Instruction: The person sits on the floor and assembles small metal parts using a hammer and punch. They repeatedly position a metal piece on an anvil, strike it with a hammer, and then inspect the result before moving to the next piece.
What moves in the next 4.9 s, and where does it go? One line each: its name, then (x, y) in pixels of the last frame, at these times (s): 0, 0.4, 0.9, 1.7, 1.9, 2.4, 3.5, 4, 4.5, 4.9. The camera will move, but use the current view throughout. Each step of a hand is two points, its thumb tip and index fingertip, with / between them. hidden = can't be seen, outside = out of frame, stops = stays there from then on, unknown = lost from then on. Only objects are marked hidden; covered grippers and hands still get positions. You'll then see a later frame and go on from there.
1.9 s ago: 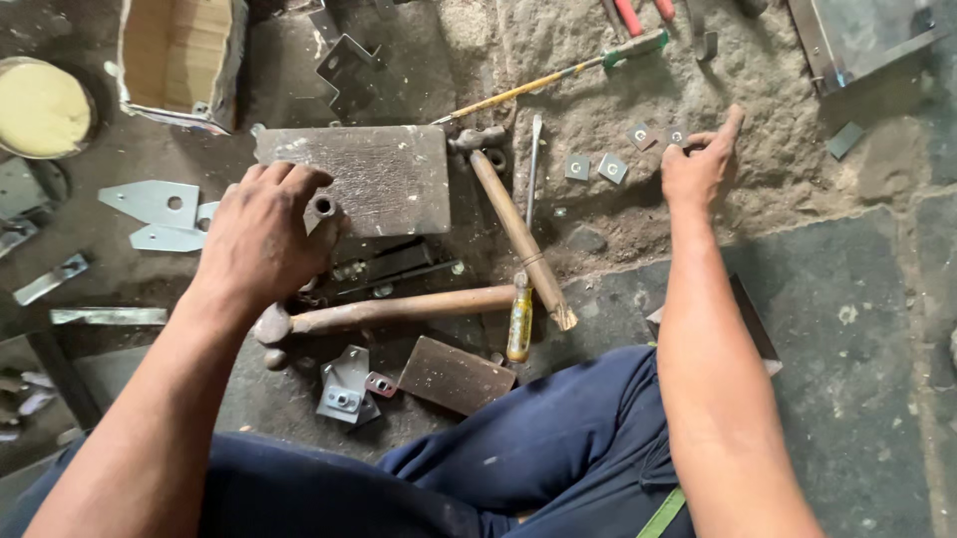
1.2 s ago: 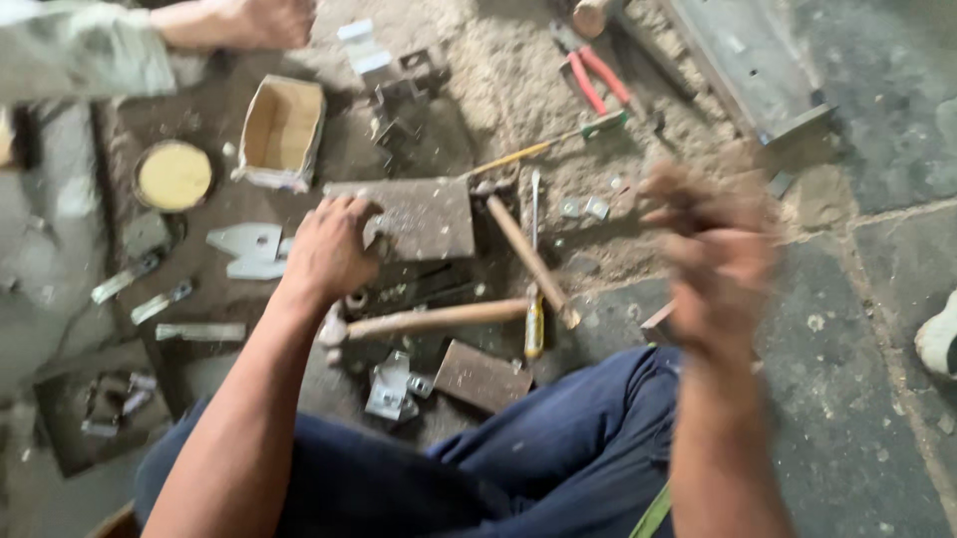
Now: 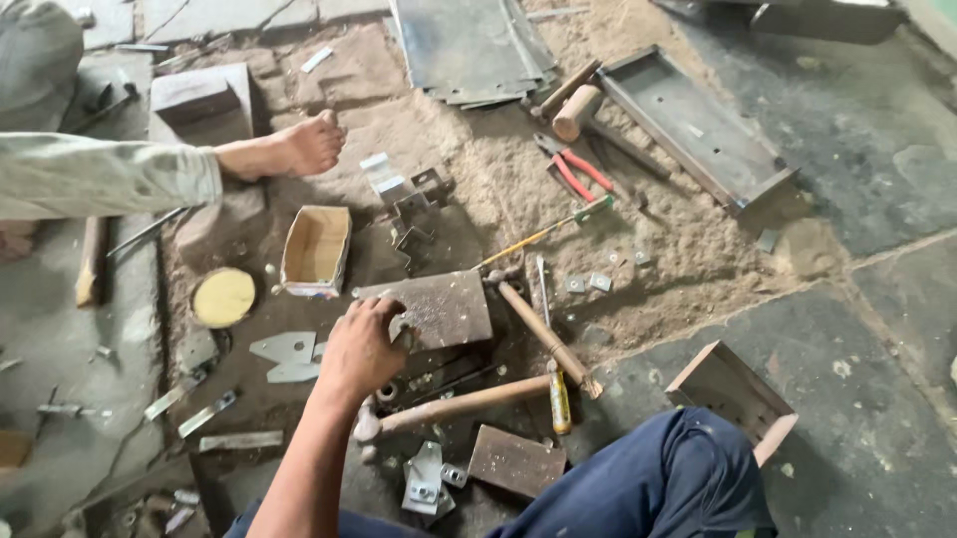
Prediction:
tapered metal plate with holes: (284, 348) (284, 348) (284, 348) (284, 348) (256, 357) (263, 350) (362, 324) stops
small ball-peen hammer with frayed handle: (543, 332) (543, 332) (543, 332) (543, 332) (543, 332) (543, 332) (528, 323) (504, 318) (425, 345) (433, 343)
yellow-handled screwdriver: (552, 359) (552, 359) (552, 359) (552, 359) (552, 359) (552, 359) (552, 359) (505, 348) (473, 345) (473, 345)
left hand: (412, 335)/(401, 310) (409, 332)/(399, 302) (394, 328)/(383, 303) (237, 366)/(231, 358) (231, 375)/(235, 349) (258, 366)/(248, 357) (363, 326)/(351, 320) (370, 344)/(365, 313) (369, 337)/(348, 337) (374, 338)/(351, 336)
right hand: (890, 357)/(955, 259) outside (729, 303)/(745, 249) (450, 400)/(453, 375) (449, 400)/(451, 375) (446, 402)/(447, 378) (530, 353)/(543, 320) (507, 358)/(509, 314) (436, 380)/(417, 334) (441, 383)/(426, 340)

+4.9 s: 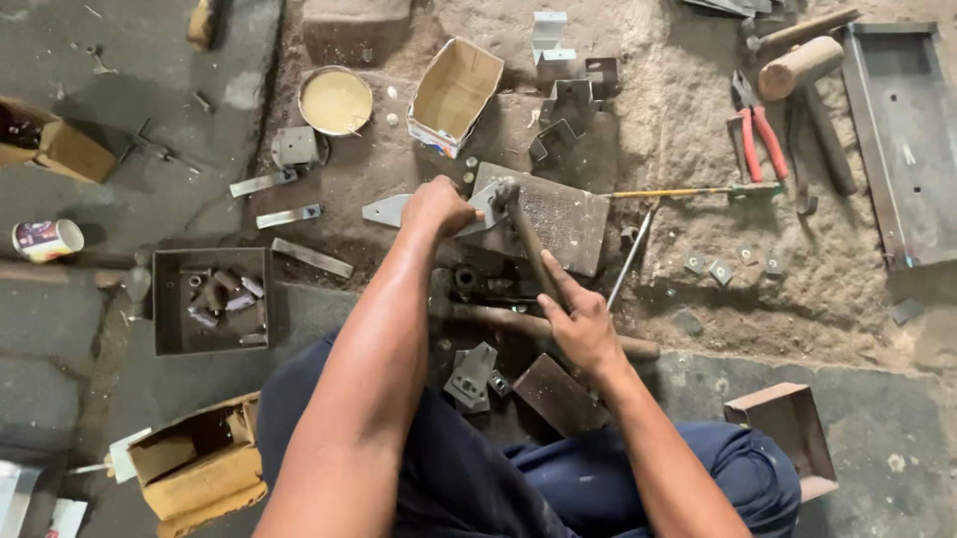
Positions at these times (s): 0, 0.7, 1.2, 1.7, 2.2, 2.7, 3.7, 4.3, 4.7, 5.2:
tapered metal plate with holes: (481, 208) (540, 276) (528, 303) (545, 299) (503, 234) (487, 254) (525, 298) (540, 315) stops
small ball-peen hammer with frayed handle: (538, 257) (583, 260) (572, 261) stops
small metal latch piece with square hole: (498, 384) (498, 384) (498, 384) (498, 384) (498, 384) (480, 358) (635, 323) (587, 347) (568, 352) (562, 351)
left hand: (477, 223)/(452, 209) (534, 265)/(525, 248) (517, 259)/(521, 279) (544, 298)/(536, 291) (500, 227)/(502, 225) (473, 247)/(492, 247) (507, 261)/(545, 281) (550, 278)/(548, 291) (540, 276)/(544, 285) (541, 277)/(545, 286)
right hand: (544, 305)/(549, 256) (567, 301)/(559, 278) (541, 309)/(530, 289) (554, 313)/(541, 300) (548, 317)/(539, 307) (485, 364)/(492, 339) (608, 334)/(623, 307) (566, 352)/(577, 323) (546, 360)/(553, 324) (550, 356)/(551, 328)

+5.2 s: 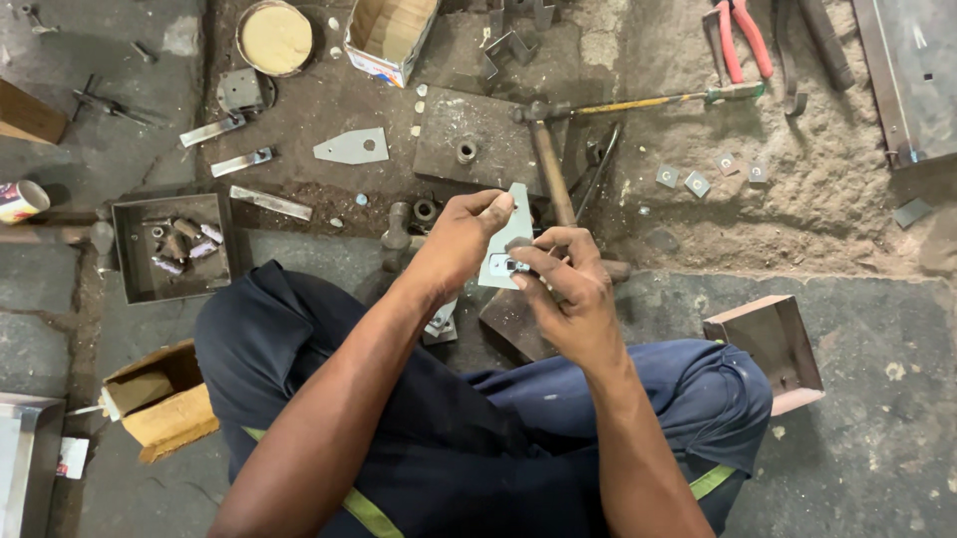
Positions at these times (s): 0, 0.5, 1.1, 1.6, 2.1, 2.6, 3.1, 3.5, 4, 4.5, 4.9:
tapered metal plate with holes: (510, 238) (508, 235) (511, 232) (511, 237) (509, 236) (507, 237) (519, 235) (536, 227) (534, 229) (568, 226) (558, 225)
small metal latch piece with square hole: (508, 266) (509, 263) (513, 260) (510, 265) (508, 265) (505, 266) (520, 264) (540, 257) (535, 259) (550, 242) (535, 237)
left hand: (511, 199)/(521, 210) (505, 194)/(520, 205) (505, 193)/(520, 217) (508, 197)/(521, 222) (507, 197)/(518, 220) (506, 198)/(519, 217) (513, 199)/(530, 219) (530, 254)/(544, 214) (527, 261)/(548, 221) (544, 263)/(555, 235) (549, 244)/(554, 229)
right hand: (519, 279)/(515, 249) (515, 282)/(536, 275) (510, 284)/(521, 237) (507, 279)/(533, 255) (516, 277)/(530, 251) (512, 278)/(526, 252) (546, 259)/(540, 250) (562, 250)/(555, 241) (559, 252)/(552, 238) (587, 237)/(581, 230) (574, 240)/(567, 234)

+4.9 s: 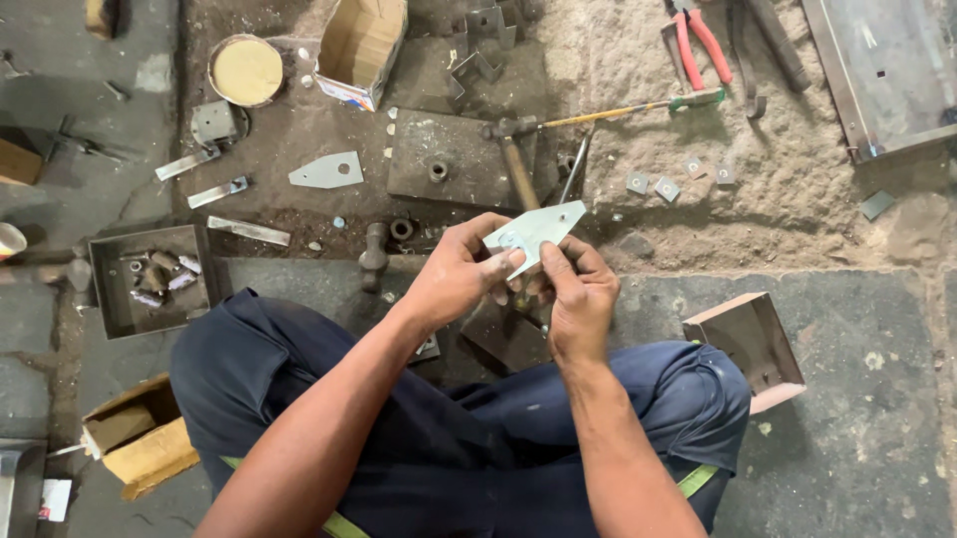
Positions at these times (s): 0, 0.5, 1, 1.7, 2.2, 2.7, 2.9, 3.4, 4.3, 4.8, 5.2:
tapered metal plate with holes: (534, 233) (529, 230) (533, 230) (539, 232) (546, 231) (557, 423) (552, 419) (543, 425) (542, 424) (552, 323) (529, 245)
small metal latch piece with square hole: (511, 245) (506, 244) (508, 242) (517, 248) (524, 247) (542, 389) (540, 384) (530, 383) (532, 390) (532, 319) (519, 278)
left hand: (524, 252)/(529, 237) (516, 247)/(522, 233) (517, 242)/(528, 233) (515, 235)/(530, 245) (521, 245)/(537, 234) (509, 382)/(485, 377) (513, 376)/(489, 372) (511, 374)/(501, 365) (520, 376)/(498, 362) (522, 329)/(505, 320) (503, 278)/(494, 284)
right hand: (550, 247)/(543, 241) (525, 260)/(530, 236) (528, 257)/(537, 235) (533, 261)/(545, 234) (538, 265)/(549, 238) (572, 438)/(600, 392) (570, 432)/(598, 390) (549, 415)/(582, 389) (552, 422)/(583, 392) (545, 320)/(569, 303) (529, 292)/(561, 255)

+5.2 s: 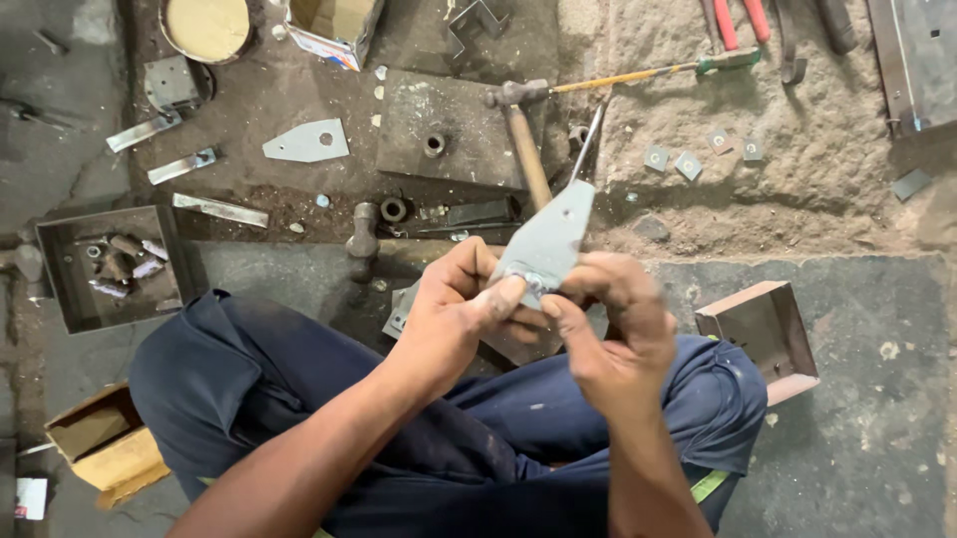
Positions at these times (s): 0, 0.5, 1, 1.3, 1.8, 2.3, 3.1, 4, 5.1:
tapered metal plate with holes: (546, 247) (546, 235) (543, 234) (539, 232) (528, 228) (521, 218) (303, 128) (232, 104) (458, 132)
small metal latch piece with square hole: (534, 284) (534, 273) (534, 274) (530, 272) (518, 266) (514, 248) (315, 179) (248, 156) (450, 177)
thin small stick: hidden hidden hidden hidden hidden hidden (256, 71) (256, 71) (776, 210)
left hand: (515, 281)/(503, 287) (518, 280)/(531, 251) (514, 276)/(536, 251) (518, 276)/(535, 253) (513, 263)/(526, 247) (513, 243)/(522, 229) (308, 182)/(323, 146) (237, 149)/(253, 122) (452, 173)/(460, 149)
right hand: (546, 300)/(585, 261) (541, 289)/(555, 262) (539, 287)/(550, 262) (537, 284)/(545, 259) (528, 279)/(532, 252) (531, 282)/(550, 240) (304, 117)/(303, 94) (299, 13)/(314, 25) (787, 230)/(778, 233)

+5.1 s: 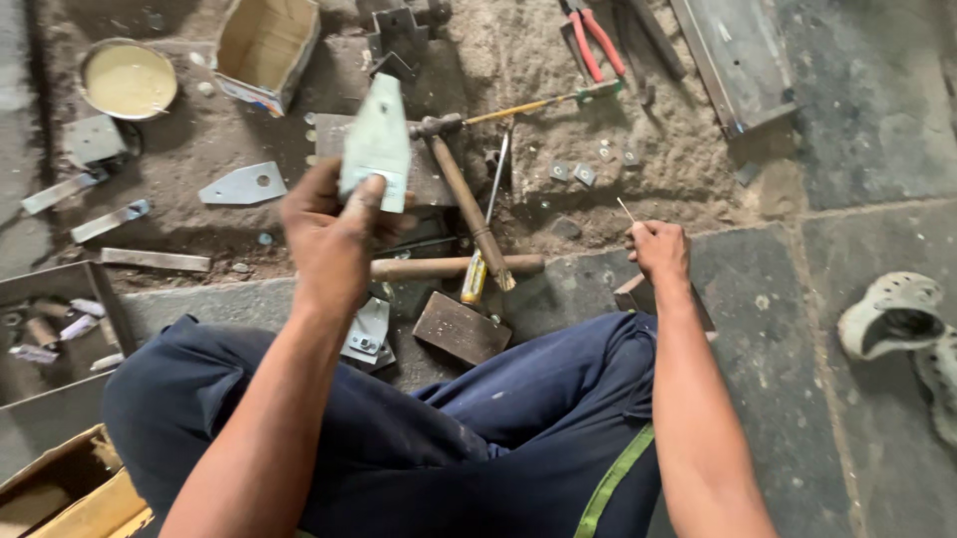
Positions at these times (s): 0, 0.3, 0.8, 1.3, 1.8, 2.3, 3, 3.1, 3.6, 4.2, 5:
tapered metal plate with holes: (377, 145) (411, 167) (424, 177) (432, 181) (434, 183) (437, 184) (435, 185) (437, 185) (447, 195) (443, 193) (441, 188)
small metal latch piece with square hole: (374, 182) (410, 198) (421, 208) (427, 212) (430, 222) (435, 224) (430, 220) (432, 220) stops
thin small stick: (627, 211) (591, 245) (505, 261) (481, 226) (448, 223) (443, 225) (436, 230) (438, 224) (425, 229) (419, 228) hidden
left hand: (376, 177)/(379, 160) (409, 192)/(416, 174) (423, 199)/(429, 188) (428, 205)/(435, 192) (432, 210)/(441, 199) (433, 213)/(442, 199) (434, 218)/(439, 206) (435, 218)/(438, 204) (438, 231)/(444, 208) stops
right hand: (637, 225)/(632, 229) (612, 253)/(607, 259) (542, 241)/(534, 245) (517, 217)/(524, 197) (479, 226)/(485, 212) (470, 233)/(479, 225) (464, 242)/(464, 235) (474, 239)/(478, 233) (457, 236)/(457, 230) (449, 234)/(450, 229) (481, 244)/(472, 218)

